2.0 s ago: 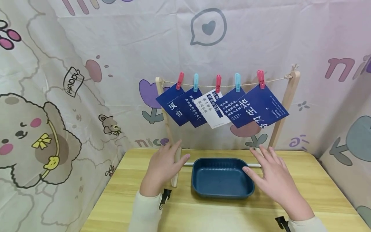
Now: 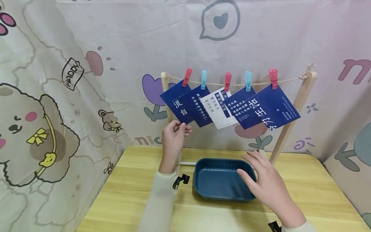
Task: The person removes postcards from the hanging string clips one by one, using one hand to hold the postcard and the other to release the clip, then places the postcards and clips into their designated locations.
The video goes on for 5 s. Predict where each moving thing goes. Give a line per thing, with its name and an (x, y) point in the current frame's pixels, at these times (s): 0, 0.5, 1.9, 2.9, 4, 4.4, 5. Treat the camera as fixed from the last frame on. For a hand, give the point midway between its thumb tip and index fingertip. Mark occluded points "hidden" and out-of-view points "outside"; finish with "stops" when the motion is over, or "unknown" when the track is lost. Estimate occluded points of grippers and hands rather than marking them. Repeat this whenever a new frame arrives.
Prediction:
right hand: (236, 164) (221, 136) (190, 72) (181, 61) (181, 66) (181, 66) (182, 63)

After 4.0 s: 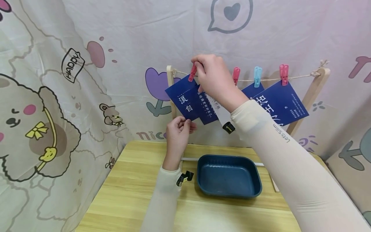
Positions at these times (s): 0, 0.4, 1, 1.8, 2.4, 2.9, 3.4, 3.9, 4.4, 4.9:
blue postcard with four large white characters: (184, 98) (184, 98) (183, 98) (183, 98) (183, 98) (183, 98) (183, 98) (184, 98) (184, 101) (186, 109)
red clothespin: (192, 73) (192, 73) (192, 72) (192, 68) (195, 66) (197, 69) (200, 76) (201, 87) (205, 94) (209, 96)
left hand: (187, 121) (187, 121) (187, 121) (186, 120) (186, 120) (186, 121) (187, 121) (187, 120) (186, 123) (183, 131)
right hand: (188, 60) (188, 60) (189, 56) (189, 52) (192, 51) (196, 56) (200, 65) (201, 78) (204, 85) (209, 87)

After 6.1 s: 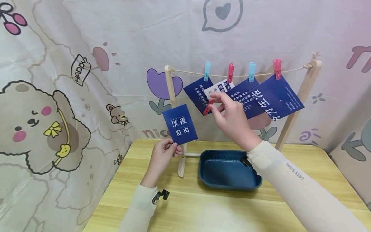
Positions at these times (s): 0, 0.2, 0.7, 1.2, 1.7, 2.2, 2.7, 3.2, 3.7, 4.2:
blue postcard with four large white characters: (180, 125) (179, 129) (178, 139) (171, 142) (168, 146) (165, 150) (165, 152) (165, 154) (167, 157) (168, 159)
red clothespin: (208, 108) (210, 112) (214, 118) (215, 124) (216, 130) (214, 138) (213, 144) (211, 151) (211, 159) (211, 164)
left hand: (173, 146) (172, 149) (166, 158) (157, 160) (153, 164) (149, 167) (148, 169) (148, 171) (150, 172) (152, 174)
right hand: (206, 101) (208, 104) (212, 110) (213, 116) (213, 123) (210, 130) (209, 135) (206, 141) (205, 149) (204, 154)

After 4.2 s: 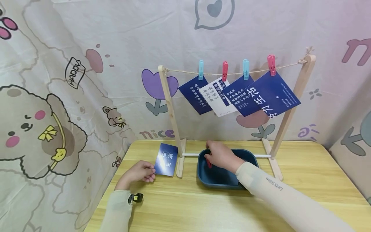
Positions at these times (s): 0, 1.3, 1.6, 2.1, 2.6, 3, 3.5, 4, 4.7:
red clothespin: (209, 163) (207, 169) (207, 171) stops
right hand: (202, 153) (202, 163) (202, 165) (202, 166) stops

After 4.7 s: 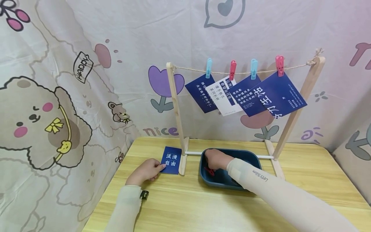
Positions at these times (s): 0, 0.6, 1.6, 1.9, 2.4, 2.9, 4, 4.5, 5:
left hand: (158, 172) (158, 172) (158, 171) (158, 170) (156, 169) (159, 161) (176, 151) (186, 141) (194, 131)
right hand: (207, 166) (206, 167) (207, 167) (208, 167) (209, 164) (209, 158) (212, 144) (213, 135) (215, 124)

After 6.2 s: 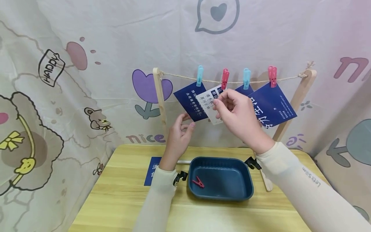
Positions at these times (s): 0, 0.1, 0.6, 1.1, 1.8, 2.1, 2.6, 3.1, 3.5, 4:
right hand: (212, 102) (211, 97) (205, 73) (200, 66) (198, 62) (196, 61) (193, 64) (194, 64) (194, 63) (191, 65)

